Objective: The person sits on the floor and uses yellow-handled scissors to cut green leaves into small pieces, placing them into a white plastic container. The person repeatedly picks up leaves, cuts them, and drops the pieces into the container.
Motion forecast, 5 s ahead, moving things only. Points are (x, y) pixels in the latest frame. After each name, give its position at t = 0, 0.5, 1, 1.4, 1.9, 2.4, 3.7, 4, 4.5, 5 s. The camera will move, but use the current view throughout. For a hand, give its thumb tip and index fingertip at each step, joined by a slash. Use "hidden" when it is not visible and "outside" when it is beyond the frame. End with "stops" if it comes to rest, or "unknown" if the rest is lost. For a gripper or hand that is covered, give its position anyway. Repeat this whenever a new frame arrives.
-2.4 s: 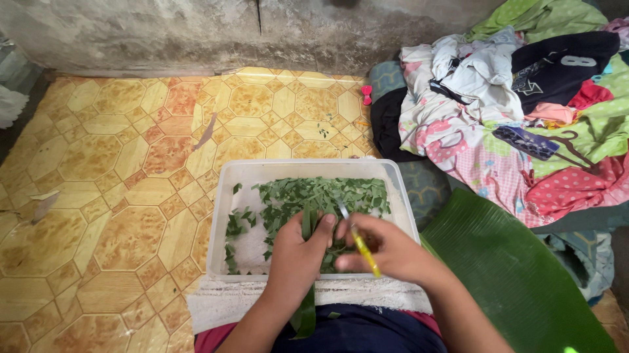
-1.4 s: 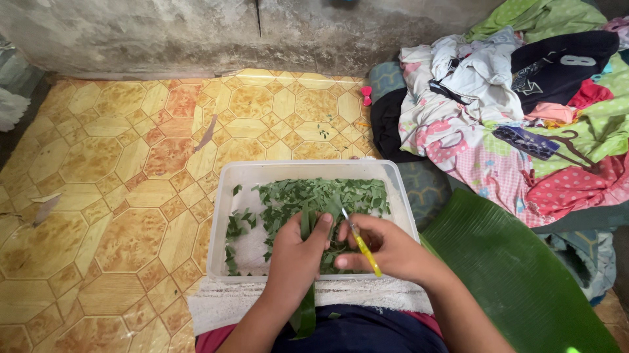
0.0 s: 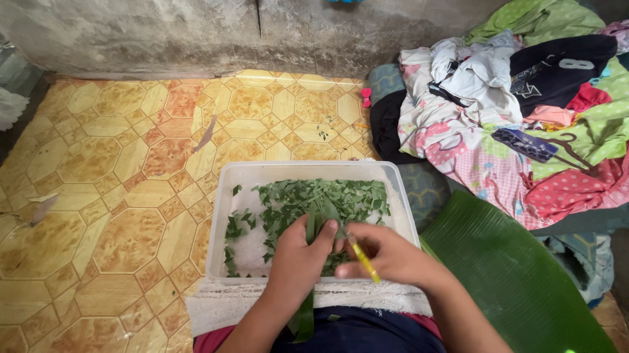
left hand: (332, 222)/(335, 228) (323, 217)/(326, 226) (328, 221)/(329, 231) (329, 223)/(330, 232) (325, 221)/(327, 228) (325, 222)/(327, 230) (324, 219)/(325, 228) (322, 219)/(324, 227) (322, 217)/(322, 226) (324, 223)/(328, 228)

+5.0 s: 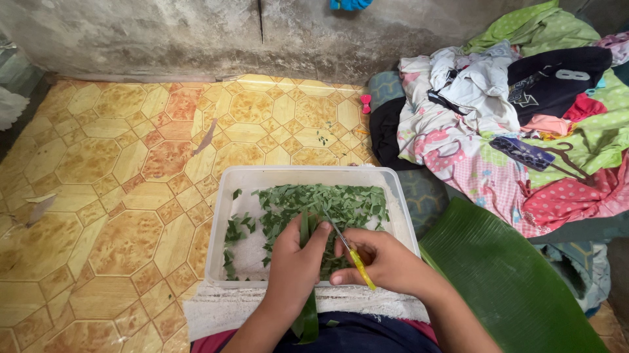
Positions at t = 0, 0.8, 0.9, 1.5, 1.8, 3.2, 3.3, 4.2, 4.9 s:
yellow-handled scissors: (352, 254) (353, 251) (353, 249) (353, 252) (355, 249) (353, 245) (358, 243) (378, 226) (404, 210)
bunch of green leaf strips: (305, 237) (303, 236) (303, 235) (304, 235) (303, 235) (305, 231) (307, 232) (313, 235) (318, 241)
left hand: (325, 225)/(329, 230) (323, 223)/(322, 227) (323, 224)/(323, 226) (326, 221)/(326, 226) (324, 220)/(326, 226) (317, 221)/(317, 224) (321, 224)/(319, 225) (320, 223)/(333, 225) (345, 239)/(342, 246)
right hand: (333, 282)/(343, 262) (333, 279)/(344, 262) (334, 277)/(345, 260) (335, 280)/(342, 259) (336, 277)/(344, 257) (330, 268)/(335, 211) (331, 261)/(333, 231) (357, 236)/(359, 229) (386, 212)/(385, 201)

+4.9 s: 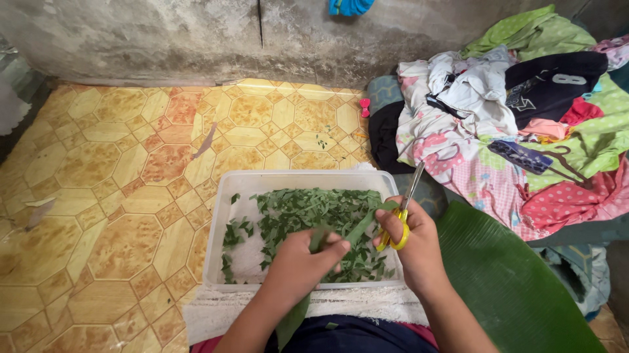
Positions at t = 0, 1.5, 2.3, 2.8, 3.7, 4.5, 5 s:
yellow-handled scissors: (403, 213) (375, 225) (370, 230) (367, 233) (362, 241) (356, 253) (360, 243)
left hand: (344, 241)/(341, 249) (332, 233)/(331, 247) stops
right hand: (385, 214)/(384, 204) (352, 233)/(361, 236) (348, 241)/(356, 242) (347, 246)/(356, 245) (343, 261)/(353, 256) (338, 279)/(348, 265) (340, 263)/(352, 255)

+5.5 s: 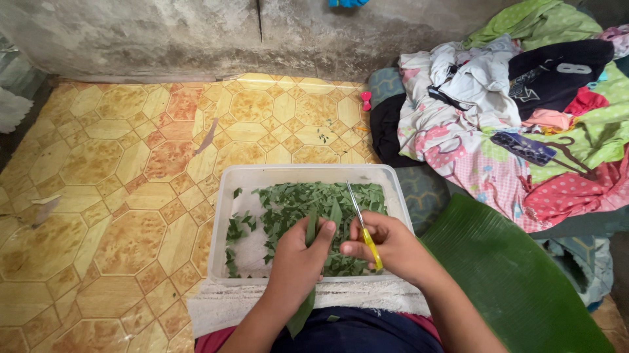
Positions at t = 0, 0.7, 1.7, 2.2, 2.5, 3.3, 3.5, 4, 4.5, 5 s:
yellow-handled scissors: (365, 230) (359, 238) (377, 218) (379, 218) (368, 228) (357, 245) (359, 237) (356, 247) (355, 253) (359, 237)
right hand: (344, 250)/(356, 244) (341, 261)/(354, 252) (352, 230)/(360, 221) (352, 223)/(362, 213) (346, 244)/(354, 237) (340, 271)/(346, 254) (343, 259)/(353, 253) (338, 272)/(352, 260) (336, 282)/(351, 265) (338, 258)/(352, 250)

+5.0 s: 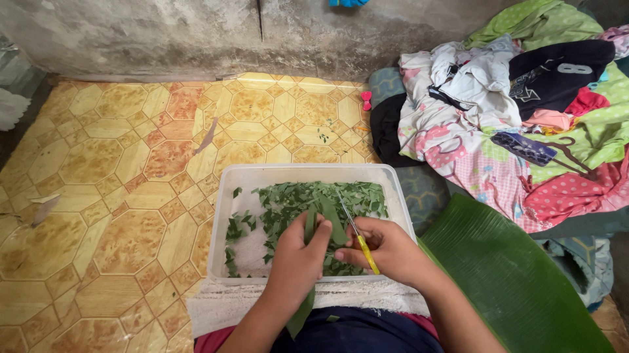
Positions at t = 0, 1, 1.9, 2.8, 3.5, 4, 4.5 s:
yellow-handled scissors: (359, 237) (358, 237) (356, 245) (353, 252) (356, 243) (354, 253) (357, 246)
right hand: (337, 257)/(352, 250) (338, 258)/(353, 254) (334, 270)/(349, 257) (334, 279)/(344, 259) (336, 269)/(349, 256) (335, 281)/(344, 261) (337, 272)/(349, 257)

